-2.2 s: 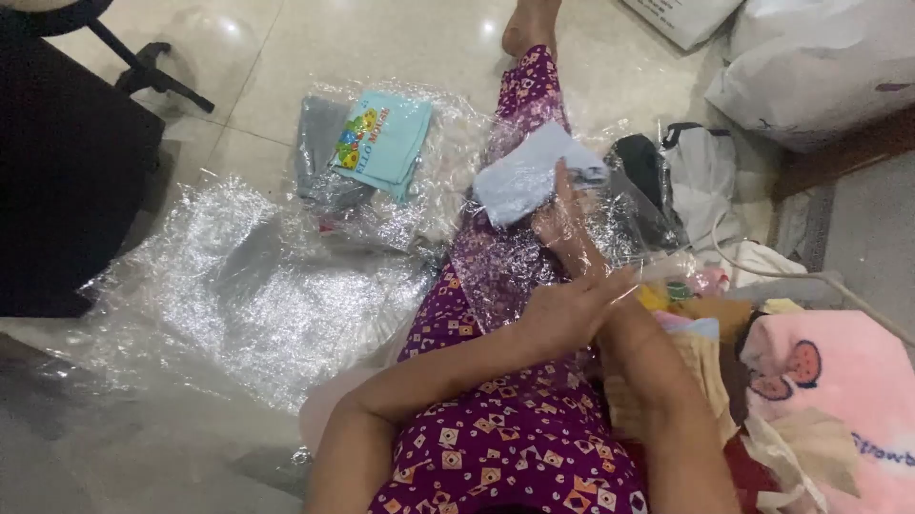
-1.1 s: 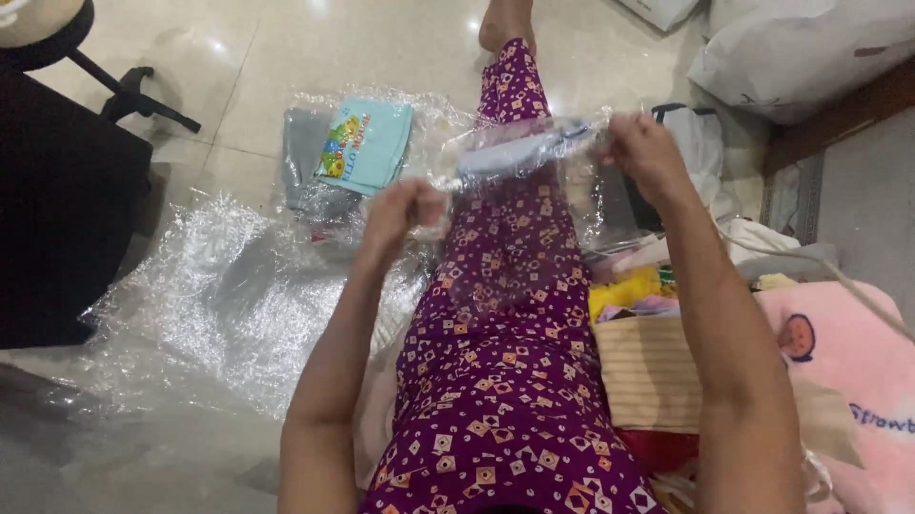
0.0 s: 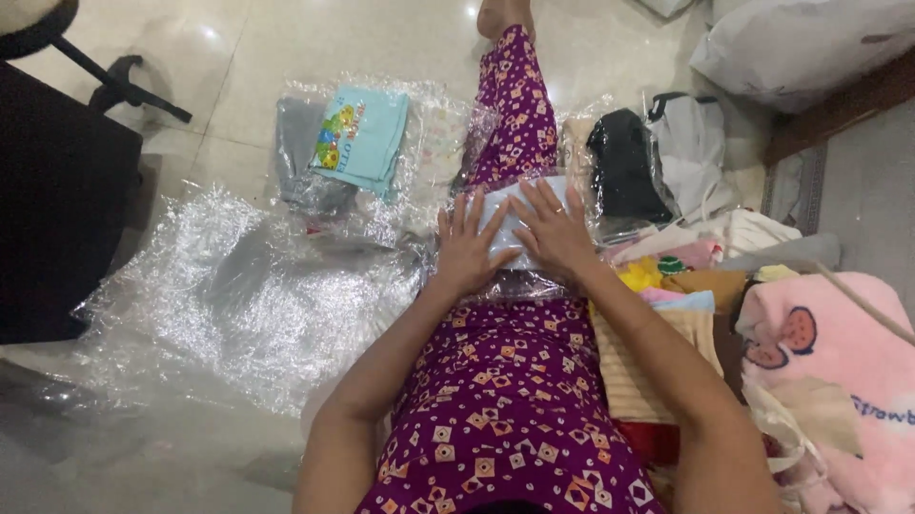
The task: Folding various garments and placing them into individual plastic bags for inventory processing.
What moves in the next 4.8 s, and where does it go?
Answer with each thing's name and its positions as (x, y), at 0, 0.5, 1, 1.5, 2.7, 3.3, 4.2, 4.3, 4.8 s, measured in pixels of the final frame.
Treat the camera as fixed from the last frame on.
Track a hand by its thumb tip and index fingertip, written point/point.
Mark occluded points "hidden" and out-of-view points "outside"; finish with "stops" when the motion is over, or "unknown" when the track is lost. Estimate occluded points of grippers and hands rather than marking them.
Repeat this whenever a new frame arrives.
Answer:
light blue folded garment: (515, 226) (513, 227) (522, 219) (627, 167) (628, 157) stops
clear plastic bag: (515, 240) (513, 239) (524, 229) (621, 169) (623, 157) stops
beige striped shirt with brown trim: (655, 363) (655, 363) (655, 363) (655, 363) (655, 363) (696, 374) (706, 364) (677, 391) (514, 247)
left hand: (519, 253)/(506, 205) (509, 251)/(493, 211) (444, 257)/(439, 250) (473, 212)/(472, 199) (732, 358)/(768, 322) (658, 346)/(654, 300) (650, 341)/(651, 303) (655, 330)/(645, 281) (499, 247)/(478, 203)
right hand: (516, 230)/(511, 200) (523, 220)/(531, 183) (571, 211)/(576, 205) (622, 226)/(629, 216) (474, 410)/(454, 400) (493, 404)/(463, 388) (533, 344)/(504, 304) (578, 289)/(561, 251) (590, 234)/(587, 222)

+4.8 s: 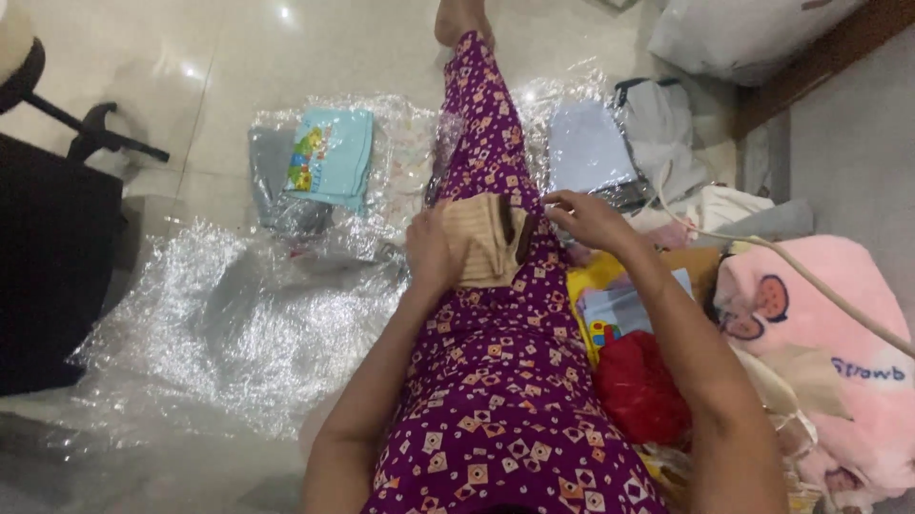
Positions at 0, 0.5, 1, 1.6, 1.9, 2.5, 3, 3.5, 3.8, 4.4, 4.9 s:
beige striped shirt with brown trim: (480, 240) (464, 235) (474, 226) (467, 255) (465, 256) (454, 262) (474, 224) (504, 219) (506, 224) stops
left hand: (468, 242)/(442, 201) (494, 236)/(474, 221) (453, 235)/(463, 221) (399, 275)/(399, 260) (417, 260)/(408, 248) (388, 270)/(386, 256) (424, 198)/(415, 187) (515, 258)/(505, 216) (492, 257)/(478, 223) (483, 238)/(473, 222) (482, 236)/(475, 223)
right hand: (548, 216)/(545, 205) (478, 230)/(485, 224) (502, 211)/(508, 191) (517, 197)/(526, 166) (499, 229)/(511, 209) (490, 233)/(495, 211) (522, 207)/(530, 194) (524, 216)/(526, 197) (520, 215)/(525, 196) (521, 214)/(528, 195) (527, 213)/(533, 194)

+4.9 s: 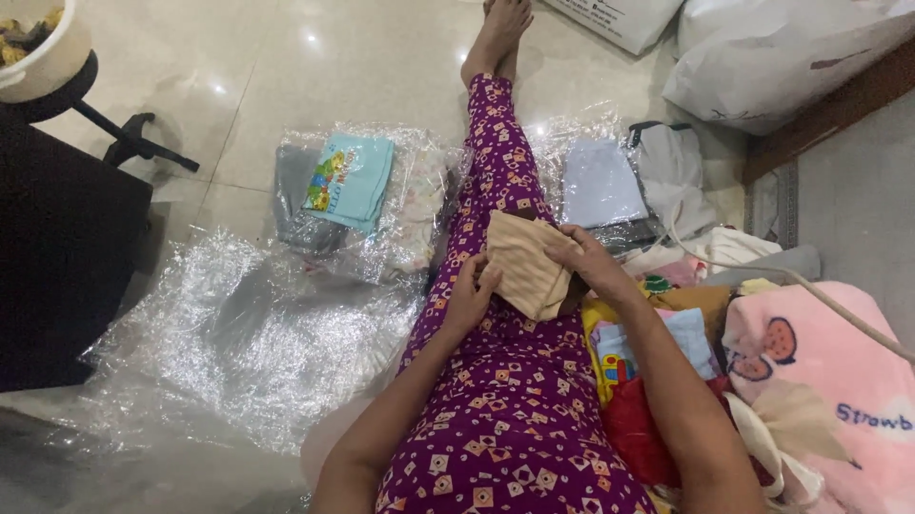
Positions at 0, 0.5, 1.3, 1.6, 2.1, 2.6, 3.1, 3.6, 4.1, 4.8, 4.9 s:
beige striped shirt with brown trim: (529, 264) (529, 264) (526, 265) (529, 263) (531, 262) (530, 264) (529, 280) (520, 270) (599, 159) (517, 276) (514, 274)
left hand: (500, 269)/(493, 256) (502, 273)/(494, 267) (493, 268)/(487, 267) (491, 269)/(486, 265) (499, 286)/(499, 272) (497, 287)/(499, 274) (499, 278)/(496, 277) (485, 263)/(488, 257) (478, 271)/(484, 263) (359, 351)/(319, 336) (353, 343)/(326, 340)
right hand: (546, 251)/(552, 233) (549, 253)/(553, 232) (550, 252)/(555, 233) (559, 252)/(567, 229) (506, 275)/(499, 251) (515, 269)/(514, 243) (538, 271)/(555, 227) (529, 260)/(540, 249) (618, 160)/(635, 149) (522, 250)/(521, 217) (510, 259)/(505, 233)

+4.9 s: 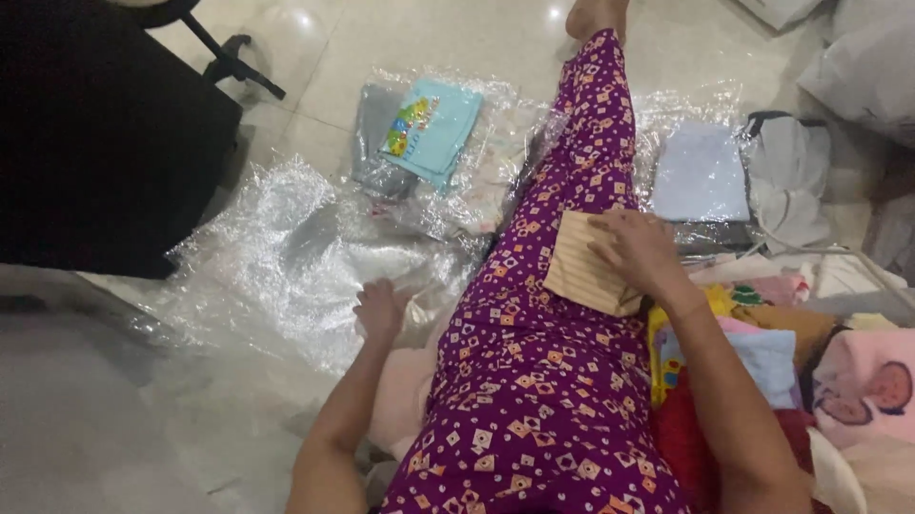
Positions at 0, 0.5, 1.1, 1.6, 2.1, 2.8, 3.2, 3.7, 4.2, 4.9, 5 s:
beige striped shirt with brown trim: (595, 263) (593, 264) (594, 267) (602, 270) (602, 270) (602, 270) (602, 270) (594, 263) (630, 293) (610, 265) (581, 224)
clear plastic bag: hidden (343, 270) (309, 228) (575, 171) (577, 188) (579, 201) (578, 204) (570, 190) (549, 190) (558, 213) (560, 220)
left hand: (412, 301)/(387, 292) (387, 299)/(379, 300) (266, 239)/(266, 244) (560, 219)/(553, 218) (550, 220)/(547, 225) (557, 292)/(572, 296) (546, 250)/(541, 219) (529, 177)/(549, 159) (557, 205)/(555, 184) (610, 278)/(630, 259) (618, 283)/(635, 264)
right hand: (591, 246)/(590, 218) (596, 245)/(590, 222) (594, 245)/(589, 223) (617, 219)/(637, 180) (593, 199)/(638, 182) (525, 203)/(508, 202) (521, 262)/(524, 254) (623, 258)/(638, 222) (641, 292)/(642, 281) (623, 249)/(629, 225) (619, 215)/(602, 207)

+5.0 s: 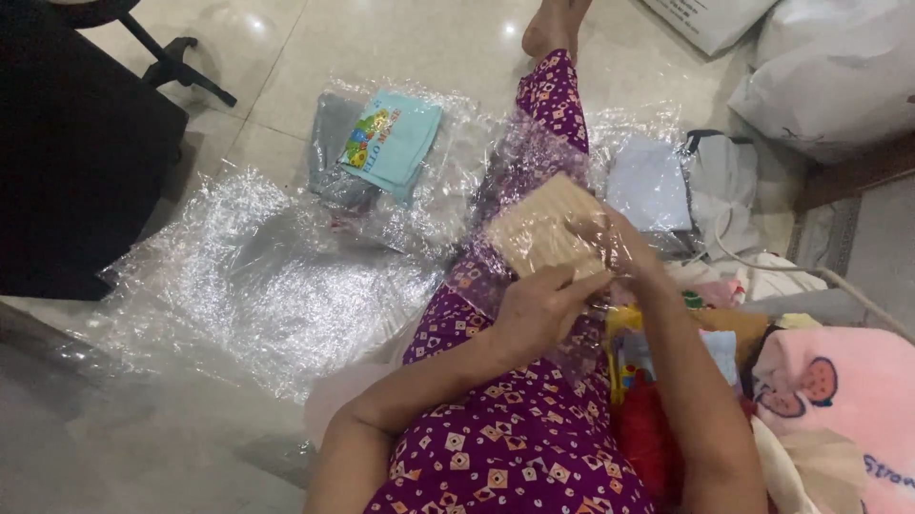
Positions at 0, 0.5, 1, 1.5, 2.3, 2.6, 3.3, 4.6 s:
beige striped shirt with brown trim: (552, 233) (496, 188) (498, 199) (525, 131) (534, 242) (531, 247) (531, 242) (762, 156)
clear plastic bag: (535, 228) (521, 237) (526, 236) (533, 140) (532, 250) (534, 254) (539, 249) (747, 179)
left hand: (591, 290)/(606, 271) (495, 295)/(474, 277) (463, 276)/(468, 287) (398, 165)/(415, 174) (540, 263)/(535, 221) (559, 280)/(559, 235) (545, 279)/(537, 235) (548, 227)/(548, 217)
right hand: (588, 224)/(570, 216) (582, 349)/(578, 342) (563, 180)/(575, 182) (668, 115)/(671, 125) (542, 248)/(546, 215) (557, 249)/(573, 212) (584, 234)/(606, 206) (761, 234)/(787, 235)

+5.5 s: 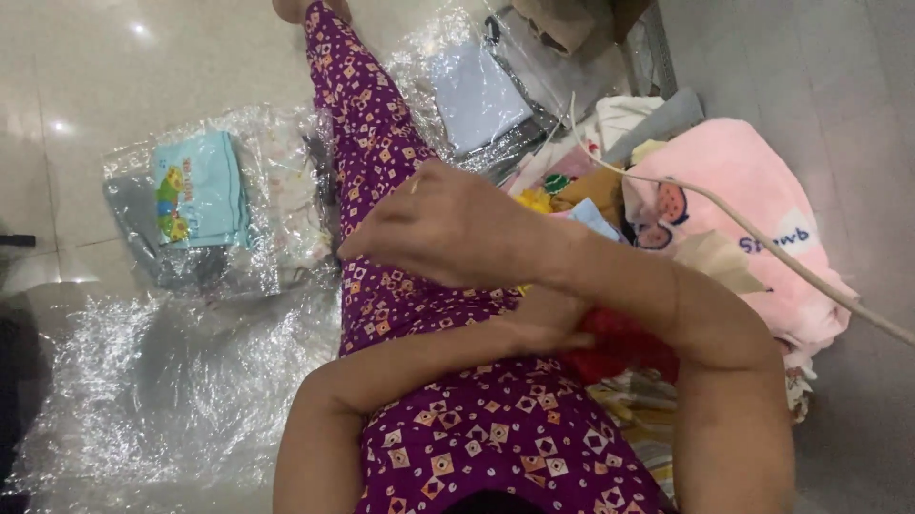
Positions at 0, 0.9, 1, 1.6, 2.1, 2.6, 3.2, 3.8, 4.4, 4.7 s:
red garment with cream bow: (622, 343) (364, 239) (321, 233) (288, 273) (357, 256) (397, 234) stops
clear plastic bag: hidden hidden hidden hidden hidden hidden hidden (196, 365) (12, 428) (114, 282)
left hand: (590, 339)/(598, 297) (338, 246)/(328, 230) (314, 247)/(300, 226) (293, 235)/(316, 243) (395, 266)/(301, 188) (419, 248)/(373, 214) (288, 359)/(252, 362) (254, 380)/(253, 381) outside (164, 268)/(149, 272)
right hand: (380, 254)/(351, 252) (353, 269)/(344, 230) (313, 260)/(306, 224) (327, 320)/(247, 218) (336, 215)/(310, 163) (359, 204)/(339, 169) (380, 235)/(366, 212) stops

